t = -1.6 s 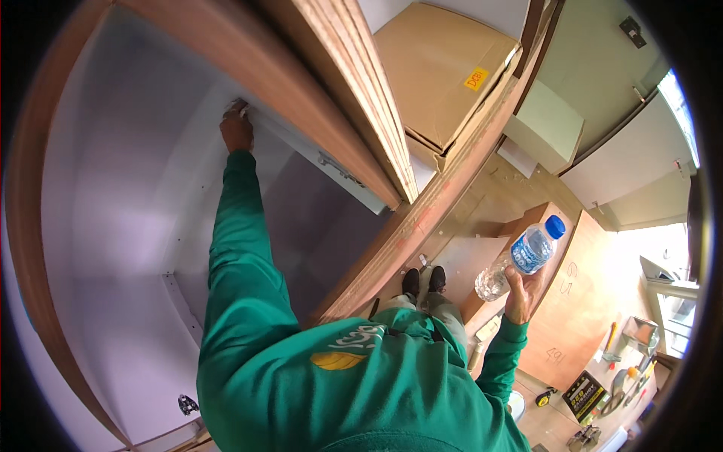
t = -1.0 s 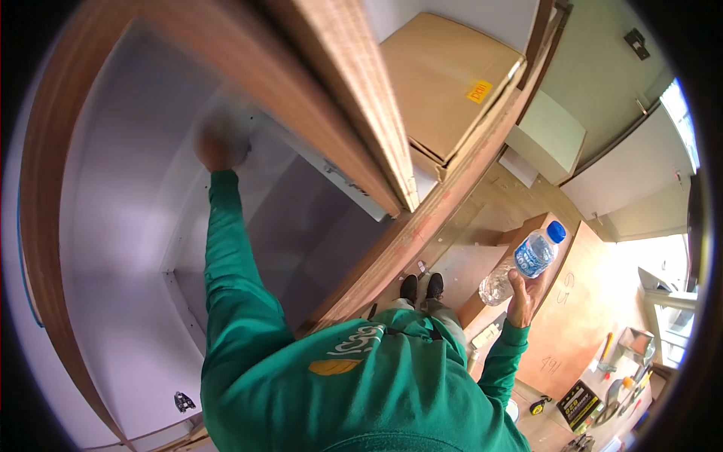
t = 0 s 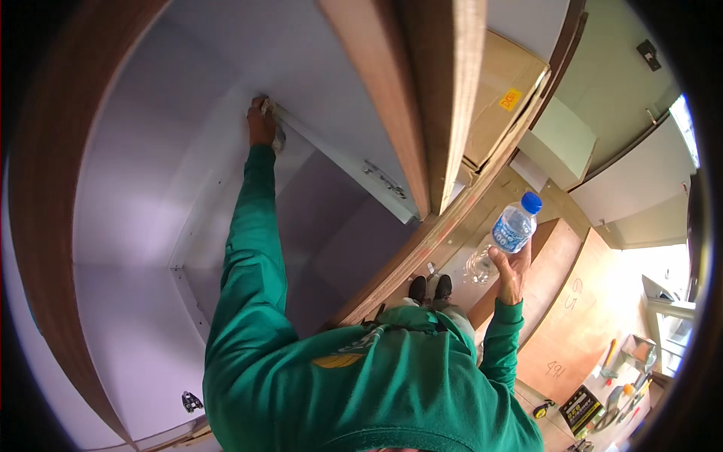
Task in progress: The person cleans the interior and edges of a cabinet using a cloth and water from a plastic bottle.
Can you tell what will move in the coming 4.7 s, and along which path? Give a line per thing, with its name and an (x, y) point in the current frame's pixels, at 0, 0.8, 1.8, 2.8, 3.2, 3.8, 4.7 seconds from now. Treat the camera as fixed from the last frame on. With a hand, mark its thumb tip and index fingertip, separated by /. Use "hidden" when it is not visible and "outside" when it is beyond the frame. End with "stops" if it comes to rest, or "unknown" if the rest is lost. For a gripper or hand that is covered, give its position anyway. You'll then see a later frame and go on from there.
white cloth: (277, 134) (283, 118) (295, 131) (300, 146) (300, 145) (310, 151) (330, 142)
plastic water bottle with blue cap: (505, 237) (505, 242) (499, 242) (506, 234) (490, 223) (528, 259) (519, 253)
left hand: (268, 114)/(264, 105) (281, 120)/(285, 112) (288, 123)/(290, 114) (284, 123)/(282, 119) (280, 119)/(275, 115) (288, 120)/(288, 117) (330, 153)/(335, 143)
right hand: (494, 250)/(516, 219) (491, 258)/(515, 223) (484, 255)/(508, 220) (495, 247)/(520, 212) (477, 240)/(498, 199) (515, 266)/(540, 240) (506, 261)/(528, 234)

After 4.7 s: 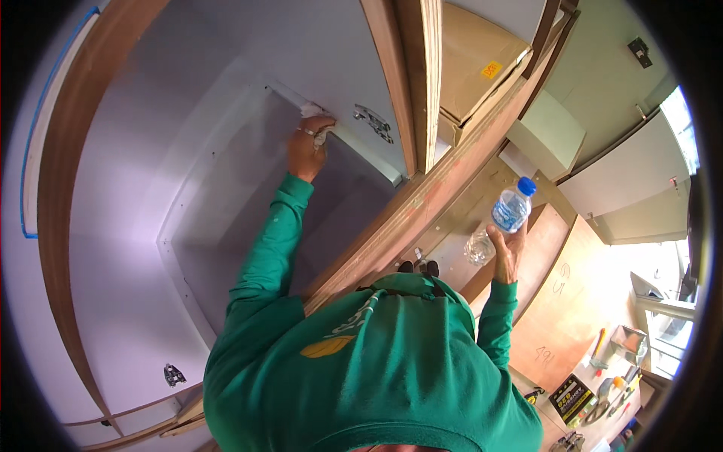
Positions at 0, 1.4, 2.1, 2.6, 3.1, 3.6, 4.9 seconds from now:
white cloth: (315, 116) (330, 131) (335, 135) (375, 166) (365, 158) (367, 156) (368, 146)
plastic water bottle with blue cap: (504, 219) (478, 243) (482, 240) (477, 229) (488, 231) (494, 214) (484, 223)
left hand: (314, 127)/(319, 117) (332, 148)/(347, 139) (328, 146)/(343, 138) (372, 175)/(386, 175) (356, 161)/(368, 158) (374, 156)/(366, 145) (368, 149)/(351, 135)
right hand: (491, 226)/(512, 201) (464, 254)/(485, 222) (469, 251)/(488, 219) (464, 243)/(482, 208) (477, 243)/(491, 215) (484, 225)/(498, 191) (478, 236)/(484, 197)

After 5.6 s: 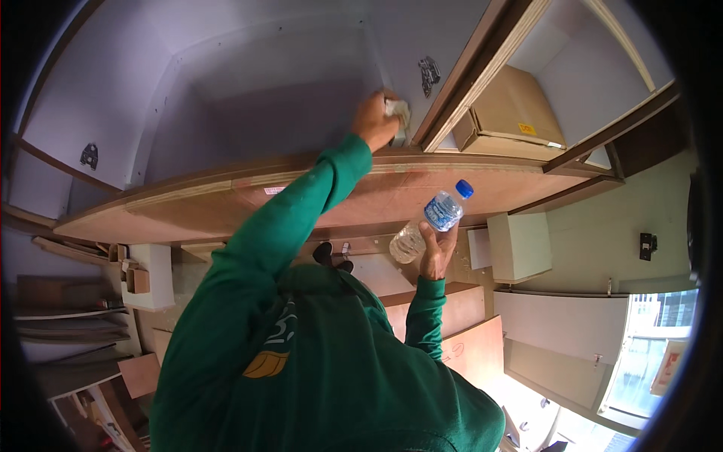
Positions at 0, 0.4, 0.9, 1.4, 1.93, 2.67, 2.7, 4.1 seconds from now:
white cloth: (398, 116) (395, 103) (405, 122) (403, 127) (381, 51) (354, 62) (354, 59) (343, 41)
plastic water bottle with blue cap: (434, 220) (434, 212) (441, 223) (436, 212) (453, 217) (470, 233) (470, 235) (453, 206)
left hand: (396, 114)/(394, 97) (393, 113)/(394, 98) (403, 122)/(401, 110) (405, 126)/(400, 112) (384, 55)/(380, 46) (363, 54)/(375, 51) (364, 50)/(374, 47) (346, 23)/(364, 21)
right hand: (424, 225)/(447, 204) (424, 216)/(444, 196) (428, 228)/(451, 206) (426, 217)/(445, 197) (443, 218)/(464, 201) (459, 230)/(484, 222) (459, 232)/(485, 225) (442, 203)/(466, 202)

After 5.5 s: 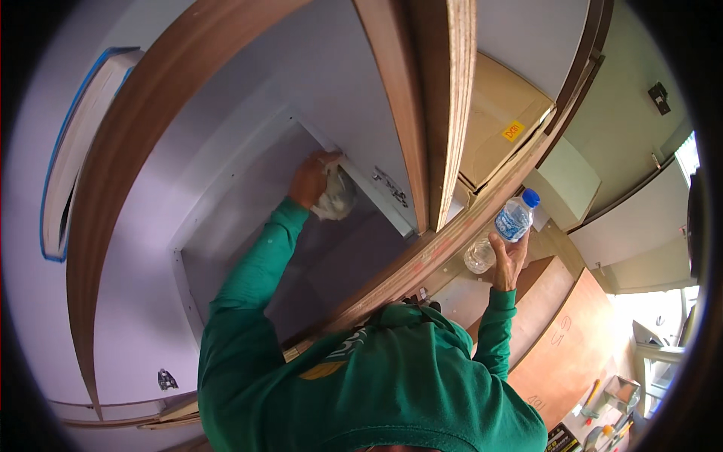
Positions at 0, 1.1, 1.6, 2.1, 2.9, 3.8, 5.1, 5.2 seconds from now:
white cloth: (336, 194) (338, 199) (347, 216) (365, 225) (353, 216) (464, 361) stops
plastic water bottle with blue cap: (506, 228) (498, 253) (499, 265) (490, 291) (450, 383) (481, 390) (491, 378) (493, 378)
left hand: (326, 163)/(334, 151) (331, 173)/(345, 160) (347, 185)/(363, 178) (353, 188)/(369, 181) (345, 178)/(355, 167) (482, 339)/(491, 337) (473, 336)/(469, 349) (477, 336)/(467, 347)
right hand: (494, 234)/(517, 212) (489, 261)/(506, 235) (489, 275)/(503, 249) (475, 301)/(499, 272) (434, 385)/(465, 373) (466, 395)/(502, 375) (484, 400)/(506, 370) (485, 398)/(508, 368)

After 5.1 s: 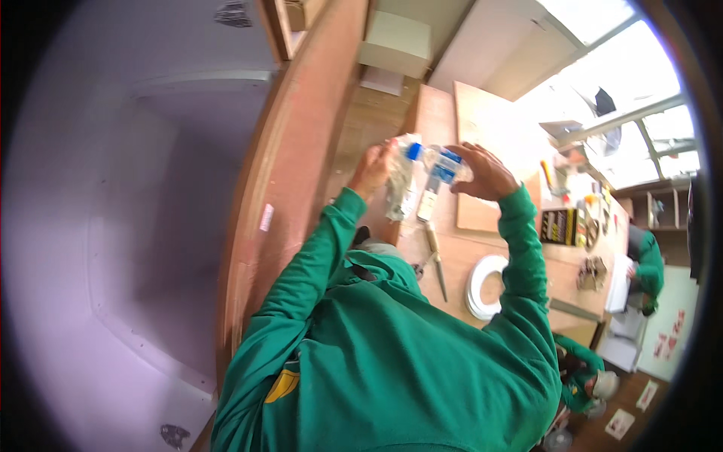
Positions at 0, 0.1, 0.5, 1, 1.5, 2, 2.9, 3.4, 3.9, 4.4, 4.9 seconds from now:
white cloth: (400, 177) (404, 177) (349, 109) (129, 127) (159, 103) (160, 115) (159, 114) (152, 115) (147, 124) (138, 123) (150, 114)
plastic water bottle with blue cap: (444, 166) (445, 165) (436, 139) (436, 141) (402, 115) (407, 115) (408, 125) (401, 117) (416, 111) (405, 107) (406, 109)
left hand: (394, 142)/(402, 161) (398, 140)/(399, 161) (309, 59)/(332, 64) (102, 105)/(106, 109) (148, 95)/(146, 93) (139, 99)/(140, 95) (137, 90)/(135, 95) (134, 94)/(131, 98) (131, 103)/(127, 106) (125, 100)/(122, 107) (128, 98)/(126, 101)
right hand: (457, 191)/(449, 149) (456, 189)/(450, 146) (432, 154)/(432, 123) (429, 150)/(439, 125) (397, 121)/(405, 100) (399, 121)/(408, 101) (400, 132)/(411, 108) (394, 125)/(406, 101) (406, 120)/(421, 100) (397, 118)/(412, 96) (395, 119)/(411, 96)

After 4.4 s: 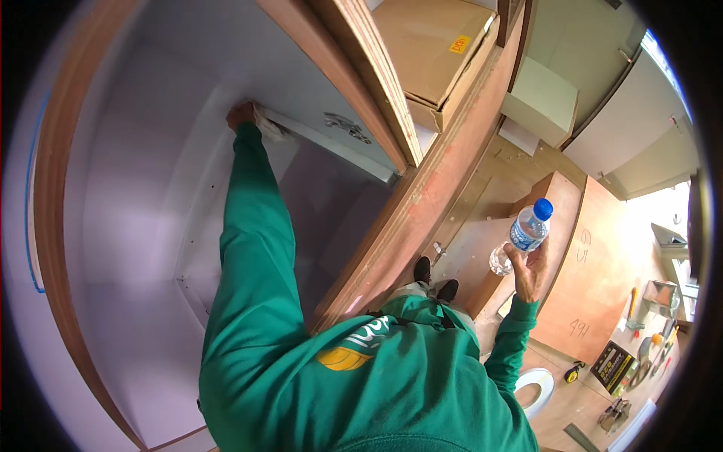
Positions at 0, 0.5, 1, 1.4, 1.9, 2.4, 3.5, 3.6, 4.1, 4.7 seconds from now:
white cloth: (269, 127) (283, 123) (290, 130) (332, 148) (323, 147) (333, 155) (330, 171) (325, 181) (353, 185) (346, 152)
plastic water bottle with blue cap: (523, 236) (522, 239) (512, 245) (495, 234) (503, 242) (496, 235) (503, 240) (508, 242) (518, 237) (506, 241)
left hand: (258, 101)/(255, 106) (261, 101)/(259, 103) (270, 103)/(268, 106) (304, 114)/(302, 117) (299, 111)/(296, 113) (314, 119)/(310, 121) (319, 135)/(327, 126) (325, 140)/(332, 130) (336, 152)/(345, 139) (344, 153)/(352, 145)
right hand: (509, 249)/(536, 222) (507, 249)/(535, 222) (496, 254)/(524, 228) (481, 247)/(507, 218) (489, 253)/(513, 223) (483, 247)/(505, 217) (489, 254)/(512, 221) (495, 254)/(517, 223) (505, 249)/(528, 220) (495, 255)/(515, 222)

